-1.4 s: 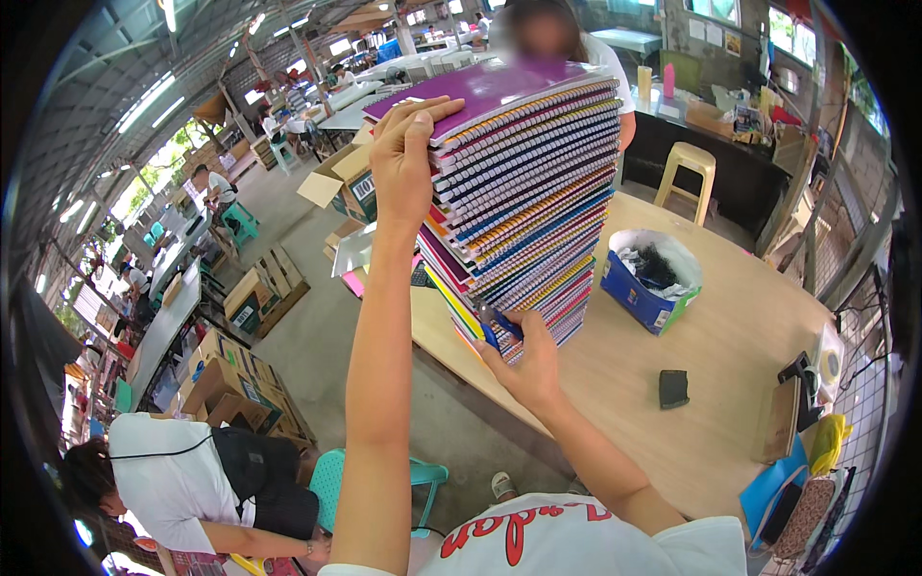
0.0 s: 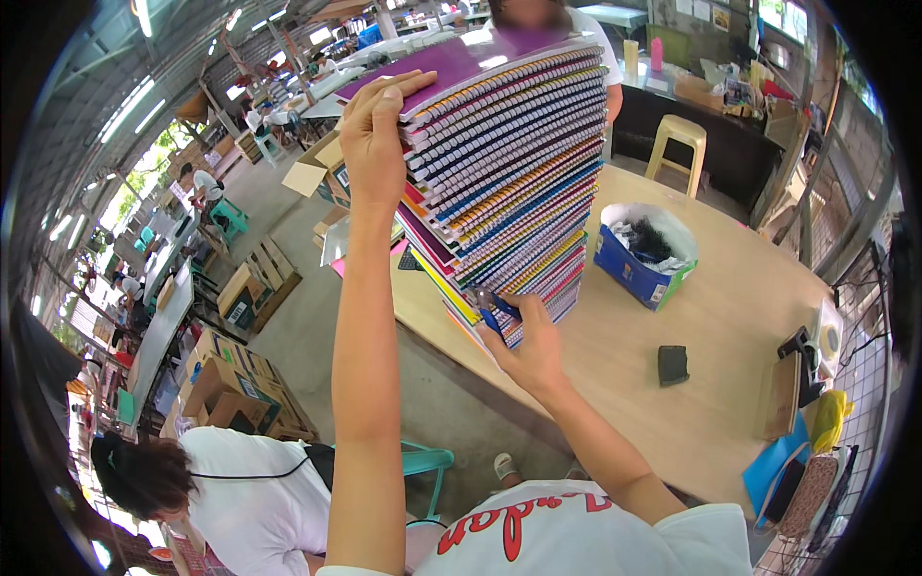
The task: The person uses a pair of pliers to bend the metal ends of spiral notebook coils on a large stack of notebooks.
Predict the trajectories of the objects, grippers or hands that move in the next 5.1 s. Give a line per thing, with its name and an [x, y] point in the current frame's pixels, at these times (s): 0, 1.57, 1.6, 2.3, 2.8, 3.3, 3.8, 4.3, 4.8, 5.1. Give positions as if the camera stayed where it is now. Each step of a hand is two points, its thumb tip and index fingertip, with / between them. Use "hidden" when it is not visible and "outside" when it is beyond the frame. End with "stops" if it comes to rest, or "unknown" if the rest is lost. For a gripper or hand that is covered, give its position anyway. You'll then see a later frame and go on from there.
blue-handled pliers: [491, 308] [486, 312] [485, 311] [487, 318] [502, 318] [505, 318] [504, 330] stops
right hand: [484, 329]/[510, 302] [480, 332]/[504, 305] [480, 330]/[503, 305] [481, 332]/[497, 314] [493, 334]/[516, 311] [497, 330]/[512, 317] [496, 324]/[498, 326] [495, 333]/[498, 333] [490, 343]/[509, 326] [496, 335]/[497, 338]

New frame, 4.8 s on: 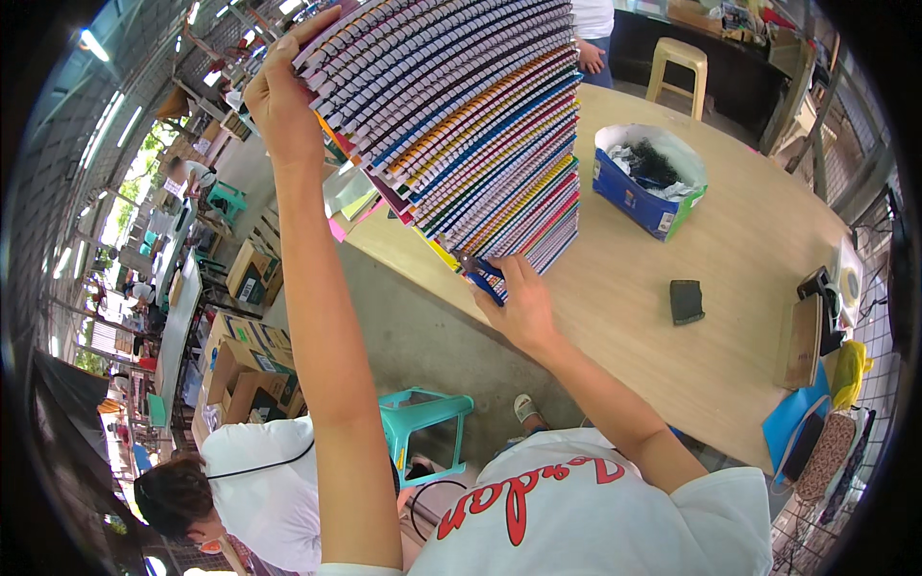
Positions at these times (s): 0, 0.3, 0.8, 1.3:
left hand: [283, 40]/[327, 15] [288, 37]/[327, 16] [272, 49]/[306, 28] [276, 44]/[306, 25]

